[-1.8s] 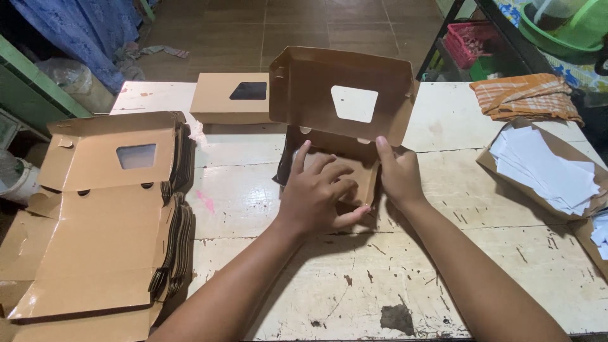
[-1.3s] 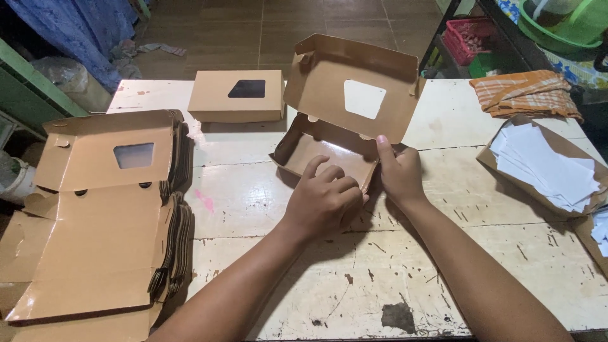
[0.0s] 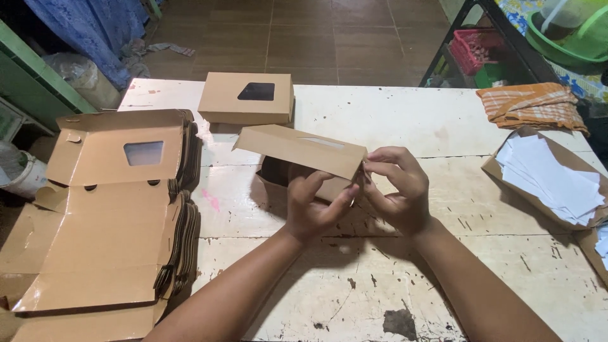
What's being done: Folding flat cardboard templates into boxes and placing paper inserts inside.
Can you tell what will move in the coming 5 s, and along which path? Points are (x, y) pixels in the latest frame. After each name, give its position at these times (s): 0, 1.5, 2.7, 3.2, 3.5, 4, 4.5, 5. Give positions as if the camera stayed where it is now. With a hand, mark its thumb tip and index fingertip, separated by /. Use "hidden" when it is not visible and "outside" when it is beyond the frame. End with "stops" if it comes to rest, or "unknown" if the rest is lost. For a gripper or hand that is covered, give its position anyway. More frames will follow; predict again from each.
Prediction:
brown cardboard box with window lid: (306, 166) (306, 165) (299, 164) (350, 165) (352, 171) (352, 169) (366, 176) (392, 176)
left hand: (358, 189)/(343, 180) (348, 181)/(345, 179) (353, 188)/(346, 177) (329, 173)/(323, 143) (300, 156)/(270, 122) (298, 140)/(286, 131) (323, 154)/(311, 153) (345, 177)/(341, 178)
right hand: (362, 173)/(364, 168) (360, 174)/(365, 169) (352, 182)/(355, 177) (391, 163)/(414, 168) (414, 146)/(430, 160) (411, 140)/(428, 143) (359, 195)/(365, 186) (347, 187)/(361, 194)

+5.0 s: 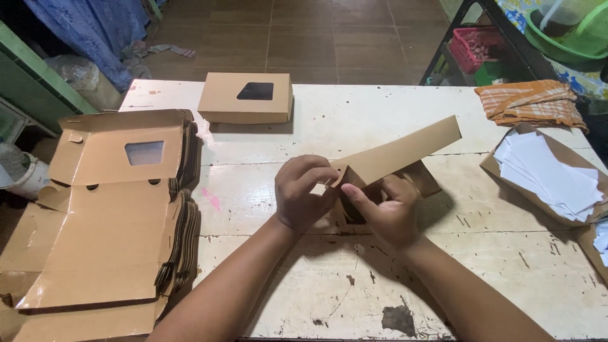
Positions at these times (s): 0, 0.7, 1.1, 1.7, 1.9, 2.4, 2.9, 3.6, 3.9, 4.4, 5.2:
left hand: (343, 174)/(339, 176) (341, 179)/(338, 174) (344, 175)/(340, 172) (340, 173)/(337, 170) (343, 175)/(338, 173) (341, 178)/(339, 174) (340, 171)/(340, 170) (347, 173)/(340, 172) (348, 176)/(344, 174) (350, 179)/(347, 173) (354, 183)/(351, 176)
right hand: (345, 184)/(359, 191) (355, 178)/(353, 181) (354, 176)/(351, 180) (348, 177)/(346, 177) (353, 178)/(350, 182) (352, 178)/(352, 186) (353, 175)/(349, 177) (353, 175)/(351, 182) (358, 176)/(354, 182) (356, 175)/(355, 185) (364, 180)/(358, 192)

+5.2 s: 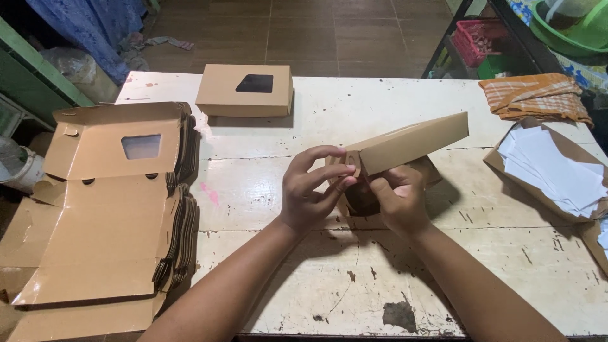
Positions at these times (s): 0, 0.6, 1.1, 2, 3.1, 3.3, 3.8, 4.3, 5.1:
brown cardboard box with window lid: (397, 160) (395, 163) (388, 162) (353, 145) (360, 166) (346, 162) (341, 182) (337, 185) (361, 165)
white paper liner sheet: hidden hidden hidden hidden hidden hidden (548, 161) (559, 168) (338, 209)
left hand: (355, 178)/(353, 171) (362, 192)/(361, 168) (360, 190)/(358, 158) (304, 145)/(301, 112) (311, 166)/(322, 147) (302, 165)/(309, 155) (314, 171)/(316, 160) (310, 169)/(312, 161) (313, 155)/(313, 169)
right hand: (366, 175)/(360, 187) (356, 177)/(343, 174) (365, 192)/(350, 181) (426, 127)/(415, 113) (403, 160)/(402, 124) (491, 113)/(474, 83) (555, 147)/(572, 146) (567, 159)/(569, 161) (347, 222)/(357, 220)

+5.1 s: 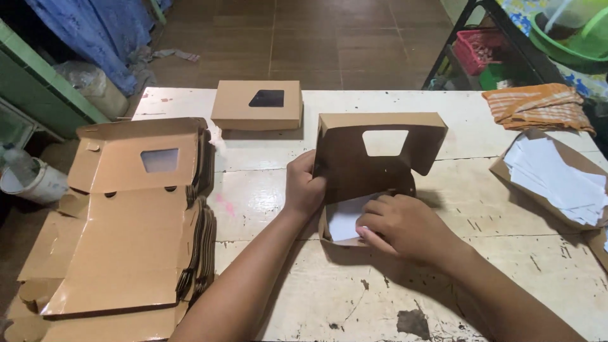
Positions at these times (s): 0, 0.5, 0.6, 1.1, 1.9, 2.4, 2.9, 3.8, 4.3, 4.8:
brown cardboard box with window lid: (371, 176) (385, 173) (385, 172) (358, 181) (345, 173) (372, 176) (388, 173) (374, 158) (374, 159) (398, 173)
white paper liner sheet: (350, 219) (375, 205) (377, 205) (365, 218) (358, 214) (367, 212) (366, 211) (379, 181) hidden hidden
narrow white paper strip: outside outside outside outside outside (499, 176) (389, 195) hidden hidden hidden
left hand: (324, 166)/(325, 180) (340, 163)/(337, 182) (339, 163)/(335, 182) (325, 168)/(315, 185) (322, 167)/(322, 171) (327, 167)/(323, 177) (336, 168)/(331, 175) (342, 169)/(332, 129) (362, 191)/(343, 132) (349, 199)/(364, 147)
right hand: (360, 231)/(368, 228) (333, 233)/(353, 237) (334, 234)/(353, 239) (533, 220)/(526, 227) outside (514, 188)/(516, 183) (397, 195)/(392, 188) (407, 197)/(418, 134) (397, 194)/(406, 155) (372, 202)/(369, 159)

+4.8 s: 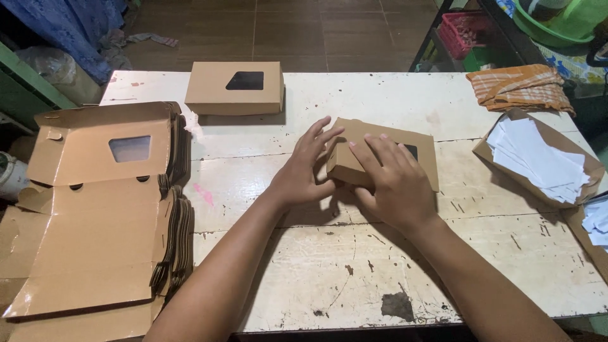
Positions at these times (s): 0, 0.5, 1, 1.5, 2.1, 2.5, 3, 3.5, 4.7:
brown cardboard box with window lid: (382, 157) (387, 156) (388, 160) (387, 163) (385, 164) (385, 164) (381, 163) (376, 161) (357, 189)
left hand: (332, 186)/(346, 131) (336, 175)/(341, 129) (330, 185)/(349, 143) (321, 188)/(352, 143) (320, 187)/(354, 148) (322, 185)/(355, 147) (341, 167)/(349, 145) (338, 164)/(325, 125) (319, 168)/(324, 159)
right hand: (356, 188)/(352, 144) (352, 190)/(356, 143) (348, 195)/(350, 151) (336, 200)/(342, 154) (337, 205)/(340, 160) (347, 200)/(342, 161) (337, 209)/(339, 165) (414, 129)/(411, 112) (362, 190)/(370, 146)

